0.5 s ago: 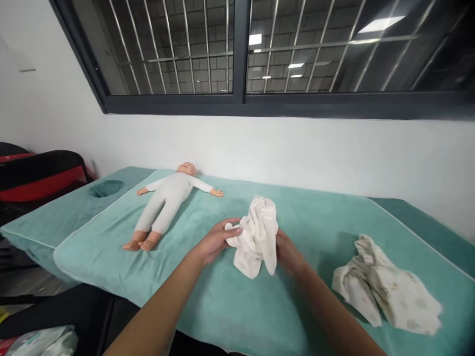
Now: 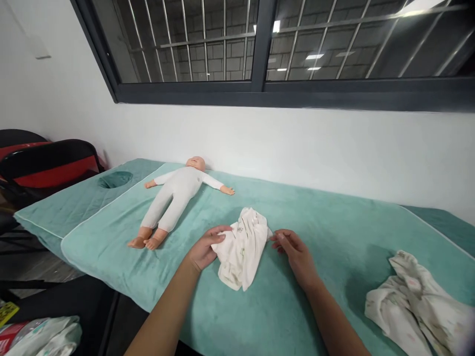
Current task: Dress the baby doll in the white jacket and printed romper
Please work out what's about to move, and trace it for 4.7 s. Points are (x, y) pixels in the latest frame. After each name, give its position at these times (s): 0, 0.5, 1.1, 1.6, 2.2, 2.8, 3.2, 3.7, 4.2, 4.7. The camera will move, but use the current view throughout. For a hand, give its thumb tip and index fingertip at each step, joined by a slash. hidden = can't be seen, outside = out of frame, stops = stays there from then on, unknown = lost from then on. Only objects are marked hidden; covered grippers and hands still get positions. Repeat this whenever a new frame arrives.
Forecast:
white baby jacket: (243, 247) (242, 254) (241, 260) (259, 221) (274, 251) (280, 242) (284, 215) (282, 235) (293, 236) (280, 236)
left hand: (227, 239)/(231, 233) (231, 235)/(236, 232) (233, 231)/(238, 231) (276, 230)/(272, 222) (279, 216)/(280, 220) (293, 171)/(292, 161) (242, 167)/(246, 154) (263, 217)/(270, 210) (240, 194)/(257, 189) (204, 201)/(226, 189)
right hand: (279, 235)/(274, 236) (326, 251)/(325, 242) (244, 230)/(236, 232) (279, 209)/(278, 210) (289, 222)/(289, 218) (296, 222)/(295, 219) (319, 208)/(325, 204) (300, 221)/(308, 223) (333, 212)/(340, 210) (376, 230)/(342, 212)

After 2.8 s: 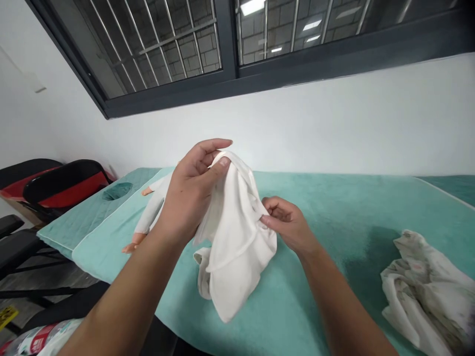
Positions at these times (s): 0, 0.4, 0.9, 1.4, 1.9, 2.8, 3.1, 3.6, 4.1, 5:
white baby jacket: (236, 237) (246, 208) (255, 228) (246, 230) (242, 230) (249, 243) (256, 219) (254, 216) (239, 214) (246, 211)
left hand: (229, 161)/(231, 150) (178, 165)/(181, 151) (236, 211)/(244, 203) (189, 193)/(211, 184) (159, 204)/(184, 189) (209, 202)/(207, 199) (223, 189)/(219, 188) (240, 200)/(242, 195) (270, 207)/(272, 205) (261, 207)/(268, 205)
right hand: (264, 213)/(267, 210) (296, 195)/(302, 189) (273, 212)/(280, 212) (289, 199)/(294, 196) (346, 213)/(313, 196) (306, 212)/(305, 211) (291, 193)/(288, 191) (310, 204)/(313, 210) (282, 207)/(279, 207) (324, 195)/(323, 191)

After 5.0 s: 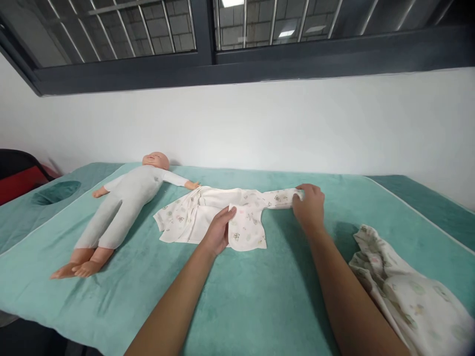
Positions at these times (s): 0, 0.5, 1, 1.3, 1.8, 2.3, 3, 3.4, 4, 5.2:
left hand: (236, 209)/(244, 206) (239, 212)/(245, 208) (242, 212)/(241, 216) (275, 221)/(283, 212) (247, 216)/(256, 204) (250, 200)/(253, 194) (253, 195)/(254, 192) (257, 198)/(260, 201) (257, 207)/(263, 190) (200, 243)/(207, 242)
right hand: (297, 194)/(296, 189) (301, 193)/(308, 187) (268, 202)/(268, 196) (289, 186)/(276, 189) (262, 217)/(260, 200) (274, 197)/(269, 198) (263, 197)/(262, 192) (283, 195)/(284, 194) (266, 208)/(269, 213) (248, 242)/(248, 248)

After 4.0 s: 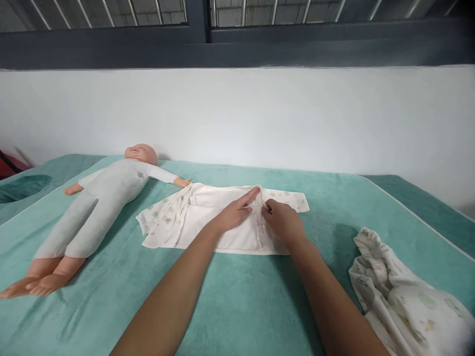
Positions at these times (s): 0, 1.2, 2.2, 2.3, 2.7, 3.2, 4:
white baby jacket: (219, 216) (224, 219) (220, 230) (220, 228) (225, 223) (227, 226) (221, 231)
left hand: (254, 209)/(261, 190) (189, 249)/(198, 248) (184, 251)/(192, 248) (174, 238)/(181, 232) (146, 215)/(147, 218) (135, 201)/(141, 196) (161, 211)/(169, 204)
right hand: (264, 209)/(267, 215) (244, 248)/(243, 254) (240, 259)/(244, 265) (238, 256)/(241, 261) (195, 215)/(192, 208) (191, 208)/(194, 197) (209, 205)/(220, 193)

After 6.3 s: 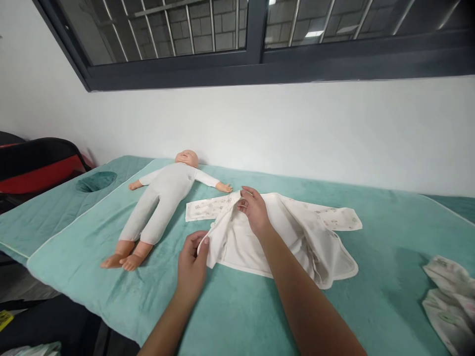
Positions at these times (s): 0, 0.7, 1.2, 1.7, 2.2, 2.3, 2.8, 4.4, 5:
baby doll: (168, 187) (168, 187) (168, 187) (168, 187) (168, 187) (168, 187) (168, 187) (172, 185) (270, 237)
white baby jacket: (273, 232) (272, 234) (271, 234) (271, 236) (263, 234) (262, 234) (226, 237) stops
left hand: (208, 238)/(207, 235) (195, 240)/(196, 230) (202, 241)/(209, 234) (216, 243)/(217, 245) (245, 277)/(250, 270) (241, 274)/(249, 270) (247, 276)/(245, 277) (154, 184)/(164, 190) (259, 261)/(256, 246)
right hand: (243, 192)/(242, 188) (231, 208)/(227, 199) (221, 210)/(219, 202) (236, 215)/(242, 202) (270, 221)/(279, 208) (269, 229)/(277, 214) (299, 294)/(295, 283) (181, 159)/(185, 170) (273, 189)/(263, 200)

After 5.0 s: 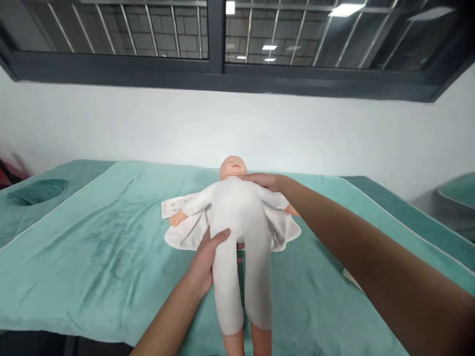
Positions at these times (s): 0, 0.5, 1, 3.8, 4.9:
baby doll: (239, 216) (244, 222) (241, 224) (226, 220) (213, 218)
white baby jacket: (197, 225) (197, 225) (207, 234) (274, 219) (256, 225)
left hand: (231, 230)/(228, 223) (208, 213)/(201, 207) (199, 204)/(194, 206) (252, 198)/(252, 184) (240, 190)/(246, 189)
right hand: (238, 177)/(232, 188) (239, 184)/(244, 175) (194, 220)/(200, 212) (246, 210)/(239, 197) (292, 192)/(292, 200)

